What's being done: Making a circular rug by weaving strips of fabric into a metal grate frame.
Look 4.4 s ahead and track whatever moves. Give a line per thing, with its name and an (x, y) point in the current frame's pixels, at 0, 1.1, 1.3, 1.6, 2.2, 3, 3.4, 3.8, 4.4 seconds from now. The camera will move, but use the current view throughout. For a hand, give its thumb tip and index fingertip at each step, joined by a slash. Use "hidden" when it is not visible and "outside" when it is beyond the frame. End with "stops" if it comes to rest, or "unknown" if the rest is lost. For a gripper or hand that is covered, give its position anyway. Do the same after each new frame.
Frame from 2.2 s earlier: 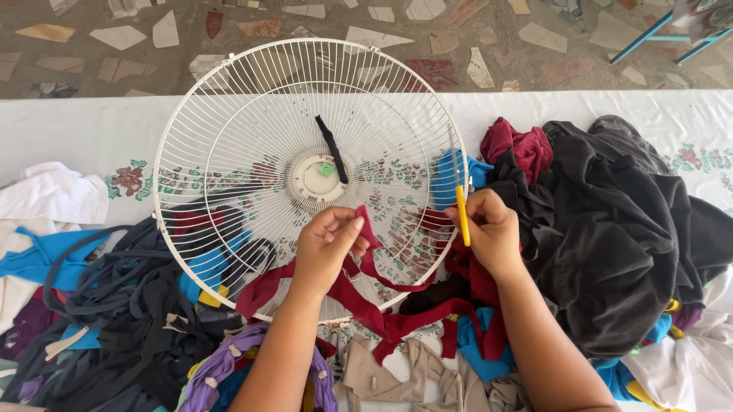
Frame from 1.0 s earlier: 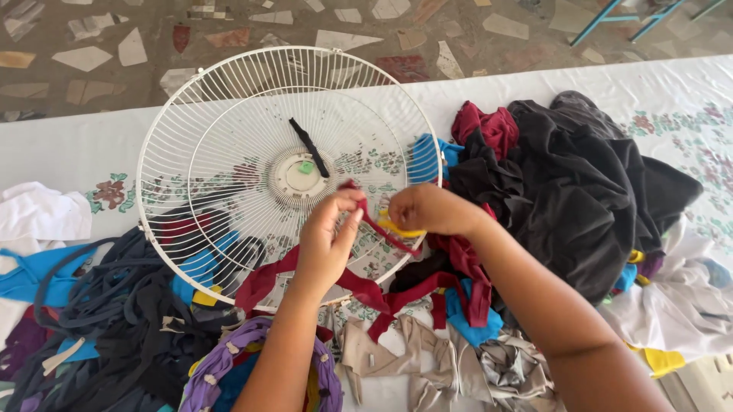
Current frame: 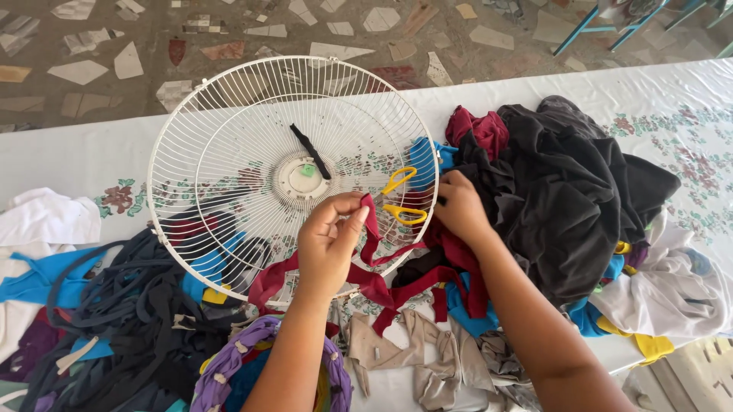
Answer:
long dark red fabric strip: (366, 263) (364, 241) (356, 229) (384, 244) (355, 237) (376, 244) (378, 268) (353, 251) (390, 246)
left hand: (363, 213)/(363, 205) (344, 201)/(354, 193) (312, 197)/(325, 190) (376, 214)/(378, 207) (289, 195)/(307, 190) (331, 217)/(356, 210) (397, 237)/(393, 232) (350, 218)/(340, 235) (411, 246)/(394, 210)
right hand: (431, 204)/(428, 190) (398, 222)/(388, 197) (460, 205)/(455, 196) (428, 212)/(417, 200) (459, 202)/(452, 186) (437, 199)/(429, 201) (400, 224)/(387, 211) (415, 195)/(413, 189) (419, 212)/(411, 180)

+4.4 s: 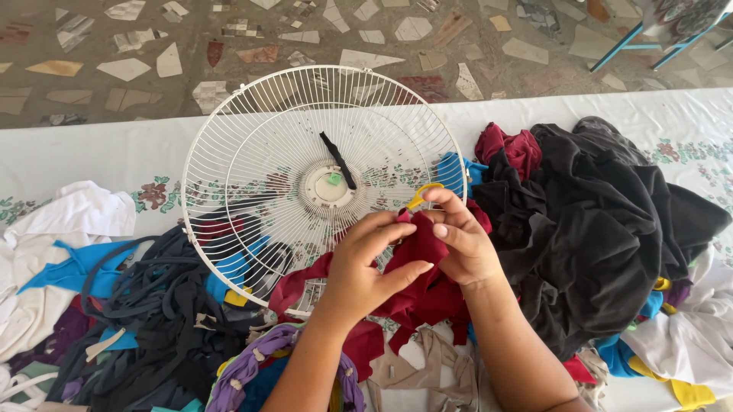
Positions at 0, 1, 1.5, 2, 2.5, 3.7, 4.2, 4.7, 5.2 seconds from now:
long dark red fabric strip: (407, 263) (408, 262) (410, 262) (399, 263) (399, 262) (393, 268) (393, 273) (391, 272) (374, 269)
left hand: (428, 265)/(412, 228) (374, 219)/(379, 219) (395, 235)/(393, 226) (375, 227)/(390, 223) (384, 225)/(394, 222) (378, 222)/(377, 228) (398, 230)/(388, 234) (387, 229)/(384, 225) (354, 214)/(355, 209)
right hand: (437, 229)/(430, 195) (440, 216)/(431, 225) (435, 209)/(427, 220) (423, 222)/(419, 216) (414, 231)/(420, 222) (406, 247)/(402, 230) (410, 237)/(409, 234) (411, 238)/(402, 224) (382, 280)/(382, 270)

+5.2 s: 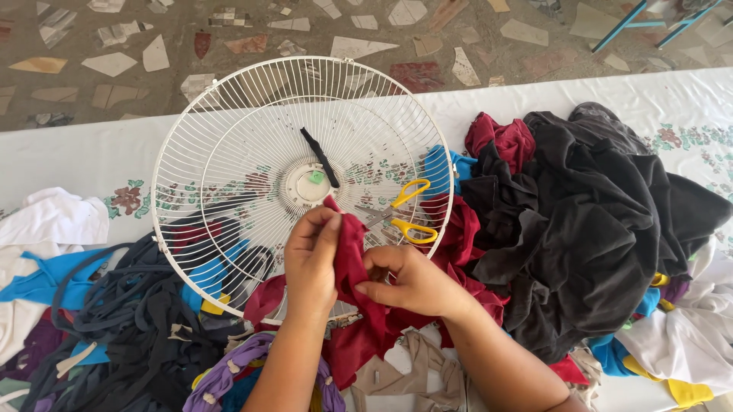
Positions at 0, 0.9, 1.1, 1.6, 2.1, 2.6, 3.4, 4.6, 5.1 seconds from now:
yellow-handled scissors: (395, 213) (395, 213) (395, 213) (395, 213) (395, 213) (395, 213) (395, 213) (379, 216) (376, 186)
long dark red fabric strip: (355, 280) (385, 280) (395, 280) (392, 286) (375, 284) (365, 283) (376, 288) (355, 292) (345, 291)
left hand: (333, 222)/(335, 217) (385, 240)/(370, 229) (364, 236)/(380, 234) (376, 244)/(382, 238) (350, 228)/(355, 223) (333, 223)/(335, 215) (376, 244)/(378, 235) (347, 226)/(361, 226) (317, 219)/(335, 216)
right hand: (364, 292)/(364, 282) (409, 230)/(400, 222) (414, 229)/(415, 214) (402, 238)/(394, 229) (404, 231)/(395, 231) (374, 264)/(381, 245) (390, 239)/(387, 232) (400, 249)/(399, 236) (410, 223)/(408, 221)

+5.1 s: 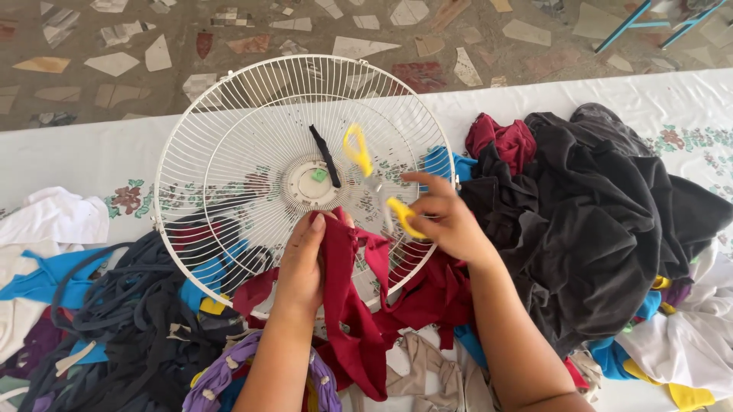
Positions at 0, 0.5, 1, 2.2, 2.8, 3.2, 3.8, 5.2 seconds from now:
yellow-handled scissors: (377, 187) (399, 176) (390, 203) (416, 208) (410, 210) (390, 238) (378, 237) (387, 239)
long dark red fabric strip: (346, 292) (350, 290) (356, 292) (367, 296) (366, 296) (344, 290) stops
left hand: (318, 220)/(336, 217) (339, 220)/(346, 212) (361, 231)/(364, 221) (379, 245)/(378, 241) (372, 240)/(372, 229) (324, 217)/(326, 209) stops
right hand: (411, 223)/(409, 222) (405, 215)/(400, 208) (392, 247)/(395, 232) (396, 251)/(400, 210) (402, 257)/(399, 215) (406, 280)/(392, 232) (396, 272)/(383, 230) (410, 259)/(397, 234)

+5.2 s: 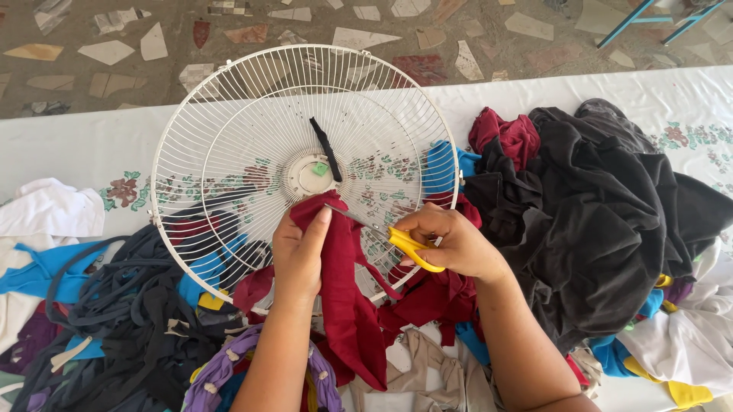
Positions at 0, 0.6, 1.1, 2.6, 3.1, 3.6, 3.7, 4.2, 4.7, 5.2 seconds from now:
yellow-handled scissors: (388, 236) (402, 239) (405, 234) (405, 239) (411, 236) (414, 243) (415, 244) (427, 244) (427, 248) (423, 251)
long dark red fabric strip: (342, 286) (347, 293) (347, 289) (346, 292) (365, 292) (357, 294) (358, 296) (355, 299) (357, 302) (359, 304)
left hand: (325, 213)/(326, 201) (350, 230)/(352, 212) (330, 214)/(339, 206) (333, 220)/(336, 211) (341, 221)/(346, 212) (359, 236)/(359, 219) (364, 240)/(364, 222) (360, 242)/(361, 224) (365, 252)/(368, 235) (372, 261)/(378, 245)
right hand: (412, 256)/(398, 231) (424, 268)/(410, 239) (425, 257)/(413, 230) (427, 266)/(412, 239) (431, 261)/(417, 236) (436, 271)/(420, 242) (438, 272)/(420, 244) (449, 270)/(433, 245) (448, 271)/(432, 250) (451, 274)/(432, 255)

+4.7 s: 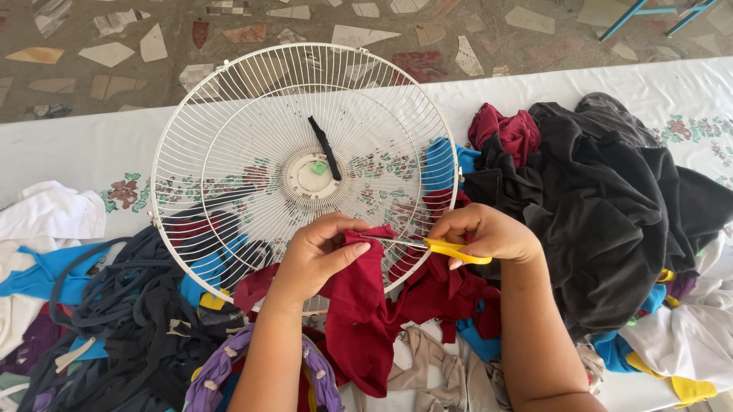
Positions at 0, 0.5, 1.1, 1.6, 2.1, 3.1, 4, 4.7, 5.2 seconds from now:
yellow-handled scissors: (426, 245) (422, 249) (428, 248) (428, 243) (429, 251) (427, 257) (424, 263) (422, 263) (392, 199)
long dark red fabric strip: (356, 301) (358, 303) (358, 301) (361, 295) (366, 306) stops
left hand: (364, 250)/(367, 233) (371, 260)/(377, 243) (363, 252)/(366, 230) (351, 234)/(350, 208) (376, 265)/(378, 240) (377, 265)/(378, 250) (380, 272)/(387, 257) (385, 271)/(391, 258) (381, 250)/(382, 244)
right hand: (447, 268)/(431, 247) (451, 271)/(432, 252) (456, 273)/(435, 252) (457, 269)/(434, 247) (461, 275)/(437, 256) (464, 281)/(429, 260) (460, 288)/(425, 264) (455, 286)/(428, 264) (408, 227)/(408, 190)

